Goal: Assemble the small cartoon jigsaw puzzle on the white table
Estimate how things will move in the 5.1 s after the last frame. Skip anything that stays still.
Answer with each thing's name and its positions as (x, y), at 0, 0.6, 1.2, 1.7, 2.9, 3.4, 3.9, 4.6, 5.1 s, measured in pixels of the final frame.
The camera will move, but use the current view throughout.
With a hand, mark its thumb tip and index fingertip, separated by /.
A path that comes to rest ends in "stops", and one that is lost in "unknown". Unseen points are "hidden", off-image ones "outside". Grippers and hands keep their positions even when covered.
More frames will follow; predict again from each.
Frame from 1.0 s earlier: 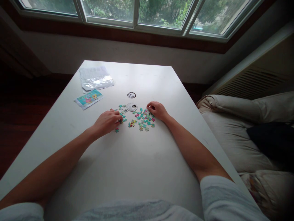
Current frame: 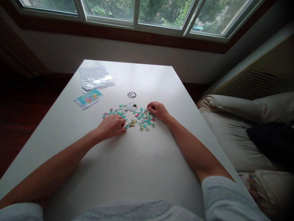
left hand: (125, 129)/(121, 129) (120, 117)/(118, 119) (119, 116)/(118, 118) (119, 117)/(118, 118) (128, 129)/(132, 127) (128, 130)/(133, 127) (129, 129)/(133, 127) (129, 130)/(132, 131) (123, 126)/(118, 125)
right hand: (149, 108)/(148, 109) (126, 129)/(128, 124) (126, 130)/(125, 127) (126, 133)/(125, 129) (137, 123)/(136, 124) (136, 123)/(137, 124) (139, 117)/(138, 119) (150, 110)/(149, 111) (152, 107)/(151, 108)

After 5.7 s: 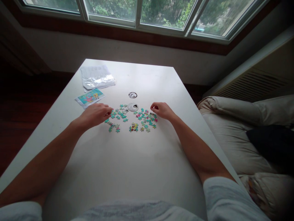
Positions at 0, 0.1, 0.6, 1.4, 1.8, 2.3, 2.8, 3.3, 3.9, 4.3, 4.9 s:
small pink and teal puzzle piece: (113, 110) (113, 110) (113, 110) (113, 110) (112, 110) (113, 110) (112, 110) (113, 110) (114, 110) (114, 110) (124, 115)
left hand: (111, 115)/(108, 117) (108, 112)/(106, 114) (107, 110)/(105, 112) (108, 110)/(109, 112) (111, 109)/(113, 108) (113, 110)/(115, 110) (113, 110)/(114, 110) (114, 111)/(113, 110) (113, 110)/(113, 110) (113, 110)/(113, 109) (121, 115)/(124, 114)
right hand: (153, 110)/(151, 110) (153, 110)/(151, 110) (152, 111)/(150, 111) (151, 111)/(149, 112) (150, 111)/(149, 112) (149, 110)/(147, 111) (148, 111)/(146, 111) (146, 112)/(145, 113) (142, 116)/(141, 117) (141, 115)/(141, 117) (135, 125)/(136, 122)

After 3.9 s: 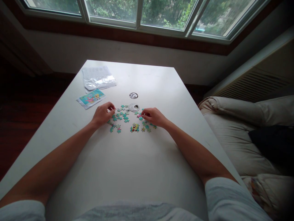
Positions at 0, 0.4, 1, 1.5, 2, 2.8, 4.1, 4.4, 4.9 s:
small pink and teal puzzle piece: (115, 110) (116, 110) (125, 116) (130, 124) (129, 124) (130, 124) hidden hidden hidden
left hand: (114, 110)/(115, 110) (114, 111)/(114, 110) (123, 115)/(125, 115) (129, 123)/(129, 123) (128, 124)/(129, 124) (130, 122)/(129, 122) (127, 130)/(127, 132) (132, 140)/(131, 138) (135, 144)/(135, 137)
right hand: (143, 116)/(143, 117) (142, 116)/(142, 117) (137, 125)/(137, 123) (134, 131)/(134, 124) (134, 131)/(134, 124) (133, 132)/(134, 124) (143, 112)/(145, 114) (149, 107)/(150, 110) (151, 106)/(151, 108)

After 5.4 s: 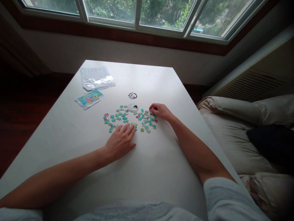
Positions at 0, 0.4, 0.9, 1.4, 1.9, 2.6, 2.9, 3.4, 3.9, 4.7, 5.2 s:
small teal puzzle piece: (154, 126) (154, 126) (154, 126) (154, 126) (154, 126) (155, 126) (153, 127) (153, 127) (148, 126) (129, 123) (130, 123)
left hand: (136, 143)/(136, 129) (135, 144)/(136, 129) (135, 145)/(136, 130) (134, 148)/(137, 134) (133, 147)/(134, 134) (138, 148)/(138, 134) (138, 146)/(139, 132) (138, 144)/(139, 131) (137, 143)/(138, 133) (135, 143)/(136, 138) (135, 143)/(136, 137)
right hand: (152, 111)/(150, 111) (152, 111)/(150, 111) (153, 111)/(152, 112) (153, 112)/(152, 112) (152, 117)/(152, 118) (156, 128)/(153, 126) (154, 128)/(153, 127) (154, 129)/(152, 127) (151, 129)/(149, 128) (131, 122)/(129, 123) (130, 122)/(131, 122)

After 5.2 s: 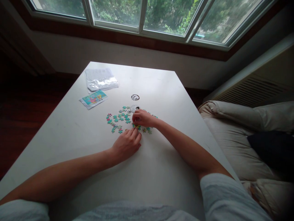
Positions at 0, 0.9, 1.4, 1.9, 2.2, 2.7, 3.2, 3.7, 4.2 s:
left hand: (138, 143)/(140, 137) (128, 127)/(128, 129) (127, 131)/(127, 131) (127, 129)/(131, 130) (127, 127)/(129, 128) (128, 129)/(130, 127) (131, 127)/(132, 125) (131, 127)/(131, 127) (132, 132)/(130, 133)
right hand: (134, 123)/(134, 122) (141, 122)/(141, 122) (135, 130)/(135, 123) (135, 130)/(134, 124) (135, 131)/(134, 125) (134, 132)/(134, 126) (134, 133)/(133, 127) (134, 133)/(133, 126) (145, 117)/(144, 117)

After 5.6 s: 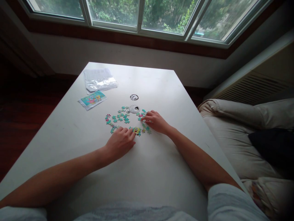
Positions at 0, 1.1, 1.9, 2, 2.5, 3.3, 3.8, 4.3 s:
small teal puzzle piece: hidden (119, 110) (128, 121) (128, 122) (128, 123) (129, 124) (135, 113) (128, 111)
left hand: (134, 142)/(133, 137) (132, 149)/(132, 133) (133, 146)/(132, 134) stops
right hand: (145, 121)/(141, 121) (120, 111)/(119, 110) (131, 123)/(128, 122) (130, 123)/(128, 123) (130, 124)/(128, 124) (129, 125)/(129, 124) (135, 113)/(134, 114) (129, 111)/(128, 111)

